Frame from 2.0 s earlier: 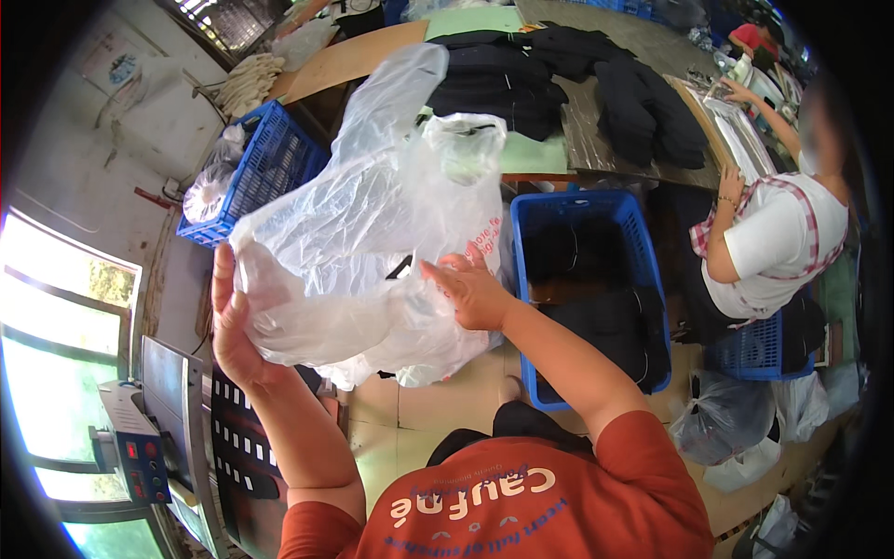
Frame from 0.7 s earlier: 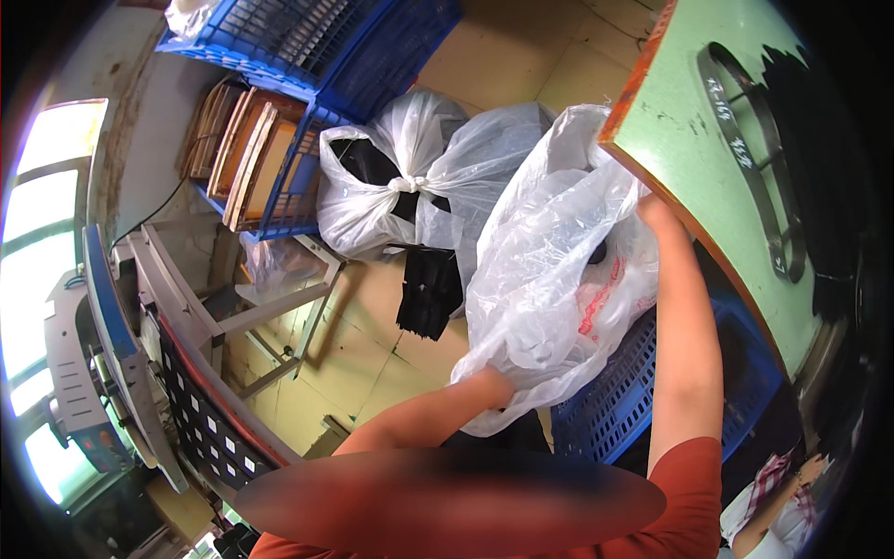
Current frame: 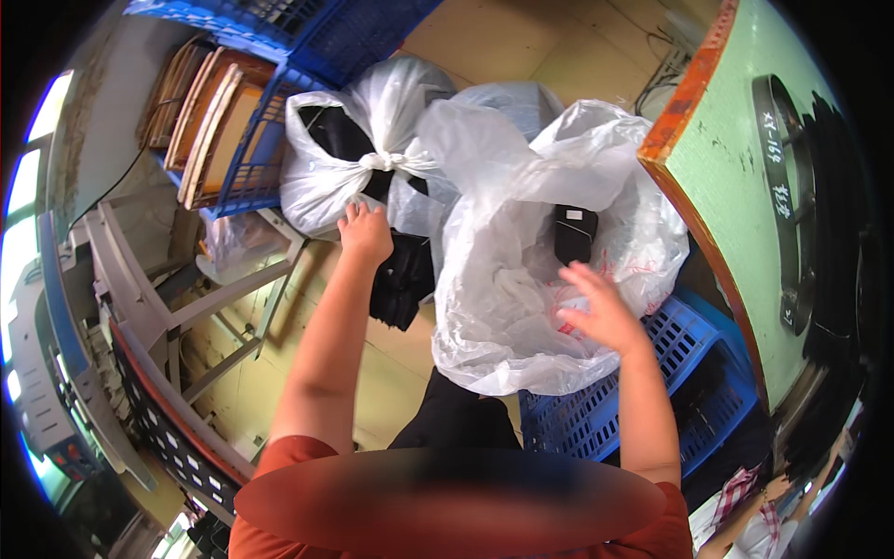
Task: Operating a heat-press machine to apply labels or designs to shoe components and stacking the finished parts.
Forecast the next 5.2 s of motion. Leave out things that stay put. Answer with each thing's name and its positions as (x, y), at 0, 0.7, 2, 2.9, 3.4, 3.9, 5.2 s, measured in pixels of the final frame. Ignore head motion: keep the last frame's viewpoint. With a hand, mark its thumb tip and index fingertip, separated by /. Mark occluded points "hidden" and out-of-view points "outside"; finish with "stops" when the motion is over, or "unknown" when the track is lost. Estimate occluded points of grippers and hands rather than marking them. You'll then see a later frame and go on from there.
black labelled insole: hidden (436, 261) (176, 360) hidden hidden hidden hidden
thick stack of black insoles: hidden (287, 441) (297, 395) (307, 444) (293, 487) (301, 450) (275, 460)
small bunch of black insoles: hidden (180, 456) (180, 456) (202, 470) (211, 488) (206, 447) hidden
left hand: (377, 230)/(375, 218) (441, 290)/(429, 288) (187, 384)/(197, 382) (194, 469)/(182, 445) (215, 489)/(196, 466) (161, 379)/(155, 369) (194, 504)/(209, 487)
right hand: (564, 312)/(571, 269) (582, 336)/(583, 322) (269, 454)/(254, 456) (273, 501)/(263, 465) outside/(255, 506) (268, 503)/(245, 473) (269, 519)/(209, 512)

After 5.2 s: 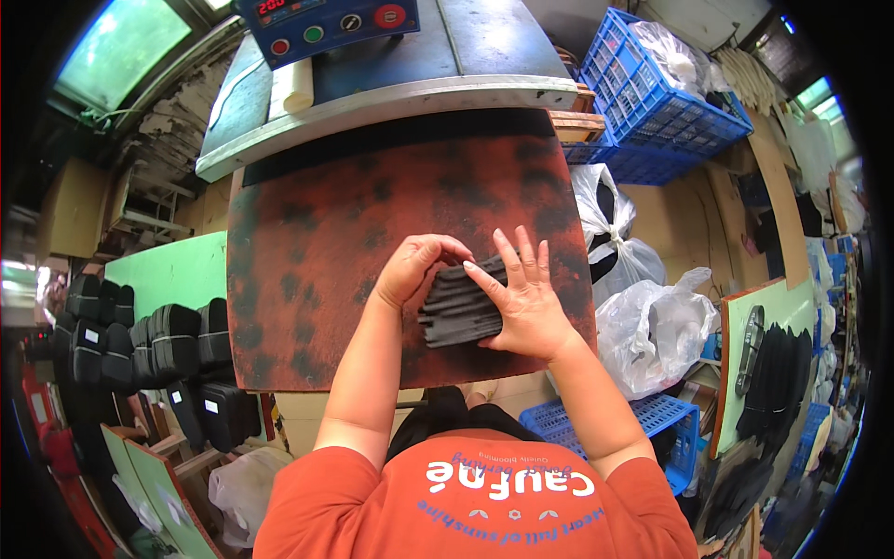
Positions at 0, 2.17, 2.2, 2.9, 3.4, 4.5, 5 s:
thick stack of black insoles: (461, 303) (217, 388) (202, 400) (498, 422) (624, 406) hidden hidden
white elastic band: hidden hidden hidden hidden (581, 395) (267, 402) hidden
stack of black insoles: (184, 412) (184, 412) (184, 412) (184, 412) (184, 412) (184, 412) (209, 393)
left hand: (436, 242)/(465, 253) (173, 402)/(173, 400) (179, 400)/(177, 394) (416, 383)/(409, 388) (550, 393)/(557, 387) (229, 405)/(226, 405) (204, 400)/(204, 388)
right hand: (489, 332)/(469, 266) (243, 366)/(208, 362) (230, 389)/(204, 377) (523, 417)/(482, 367) (623, 423)/(648, 376) (321, 405)/(315, 398) (201, 414)/(204, 380)

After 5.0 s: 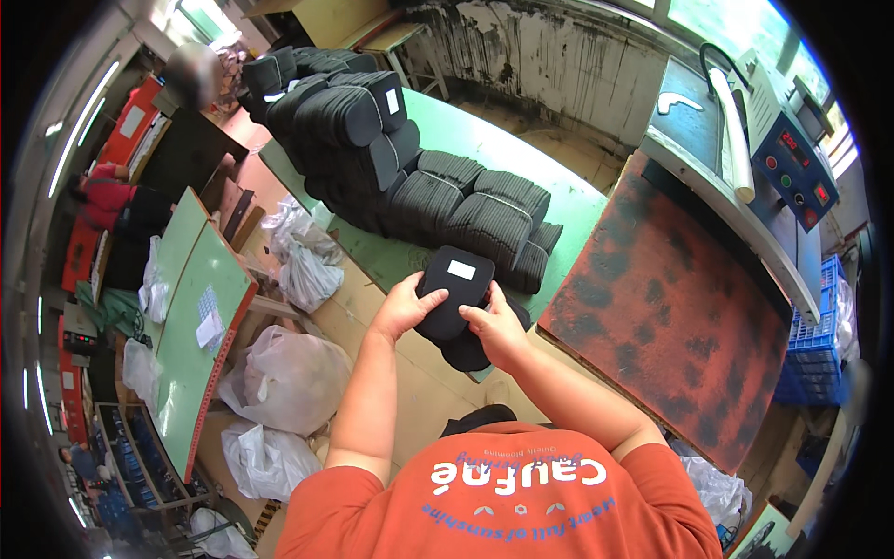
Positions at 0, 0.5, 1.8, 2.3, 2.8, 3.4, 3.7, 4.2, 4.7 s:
stack of black insoles: (453, 291) (444, 294) (645, 304) (752, 380) (759, 389) (756, 398) (764, 407) (764, 416) (757, 431)
black labelled insole: hidden hidden hidden hidden (762, 315) (782, 317) stops
black labelled insole: hidden hidden hidden hidden hidden hidden (751, 357) (774, 351) (774, 351)
black labelled insole: hidden hidden hidden hidden hidden hidden hidden (749, 376) (768, 367)
left hand: (444, 292)/(434, 277) (426, 350)/(438, 356) (640, 320)/(641, 268) (746, 373)/(753, 363) (753, 302)/(749, 294) (757, 339)/(755, 324) (746, 332)/(744, 321) (742, 352)/(740, 342) (737, 369)/(735, 359)
right hand: (459, 310)/(474, 279) (501, 341)/(523, 346) (665, 320)/(679, 297) (755, 392)/(752, 373) (763, 403)/(758, 384) (759, 408)/(756, 397) (767, 419)/(760, 401) (768, 427)/(762, 409) (759, 440)/(755, 423)

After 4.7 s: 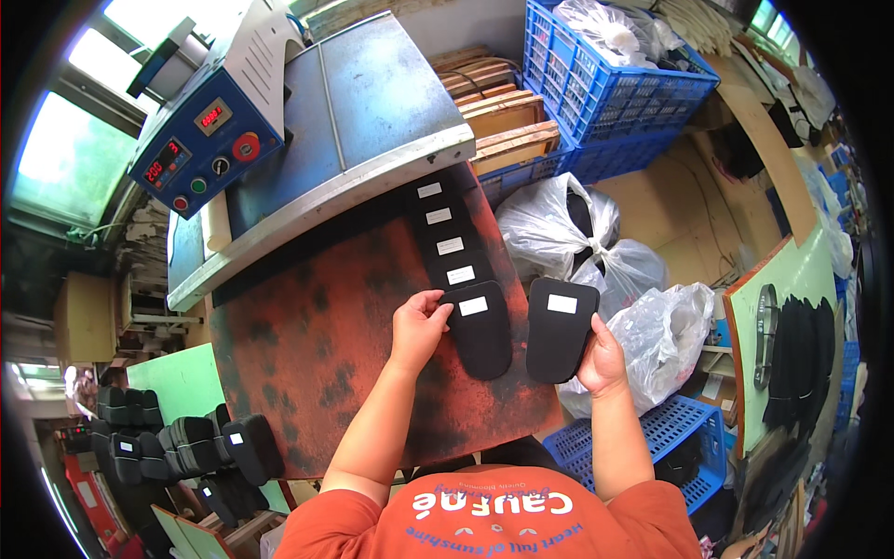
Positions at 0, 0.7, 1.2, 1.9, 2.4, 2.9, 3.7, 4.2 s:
stack of black insoles: (559, 328) (529, 374) (536, 398) (512, 346) (444, 312) (432, 312) hidden hidden
black labelled insole: (479, 328) (477, 304) stops
black labelled insole: hidden hidden hidden (463, 335) (361, 223) stops
left hand: (449, 307)/(443, 295) (491, 357)/(486, 335) (502, 390)/(496, 361) (449, 341)/(444, 350) (399, 276)/(390, 265) (395, 275)/(385, 264) (231, 431)/(216, 428) (273, 445)/(247, 437)
right hand: (590, 315)/(565, 303) (560, 360)/(554, 339) (568, 385)/(562, 363) (541, 337)/(529, 317) (479, 289)/(464, 278) (452, 287)/(440, 278) (326, 447)/(320, 431) (266, 439)/(272, 410)

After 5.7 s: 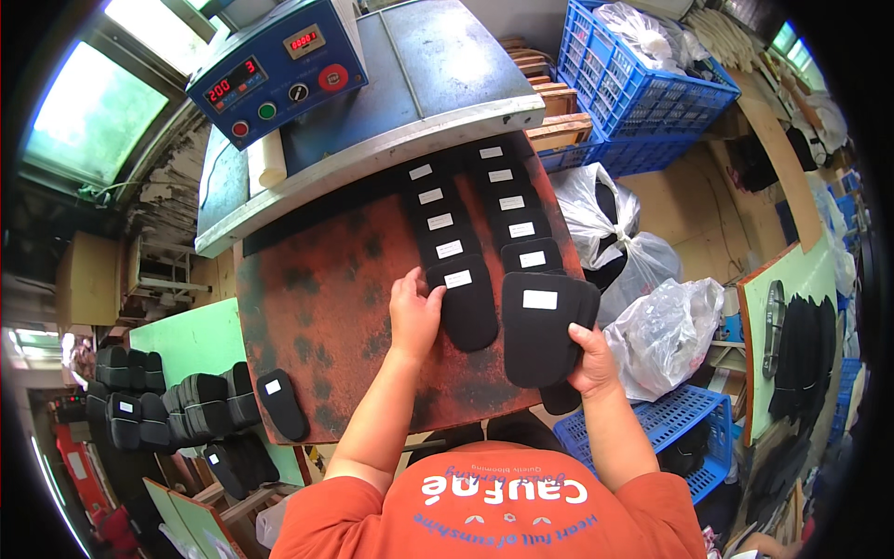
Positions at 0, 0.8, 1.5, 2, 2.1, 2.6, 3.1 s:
stack of black insoles: (545, 327) (562, 351) (588, 348) (502, 296) (491, 293) (448, 269) (456, 268)
black labelled insole: (464, 300) (459, 278) (459, 278) (459, 278) hidden hidden hidden
black labelled insole: hidden (496, 362) (478, 334) hidden hidden hidden hidden
black labelled insole: hidden hidden hidden (397, 236) (376, 215) (359, 194) (359, 194)
black labelled insole: hidden hidden hidden hidden hidden (377, 241) (371, 219)
left hand: (436, 288)/(423, 272) (465, 343)/(459, 327) (464, 375)/(457, 359) (378, 244)/(378, 247) (358, 220)/(354, 221) (358, 223)/(361, 219) (360, 254)/(354, 245)
right hand: (572, 327)/(557, 300) (583, 346)/(571, 320) (622, 342)/(598, 326) (539, 282)/(505, 270) (524, 279)/(492, 268) (484, 240)/(446, 240) (490, 239)/(451, 240)

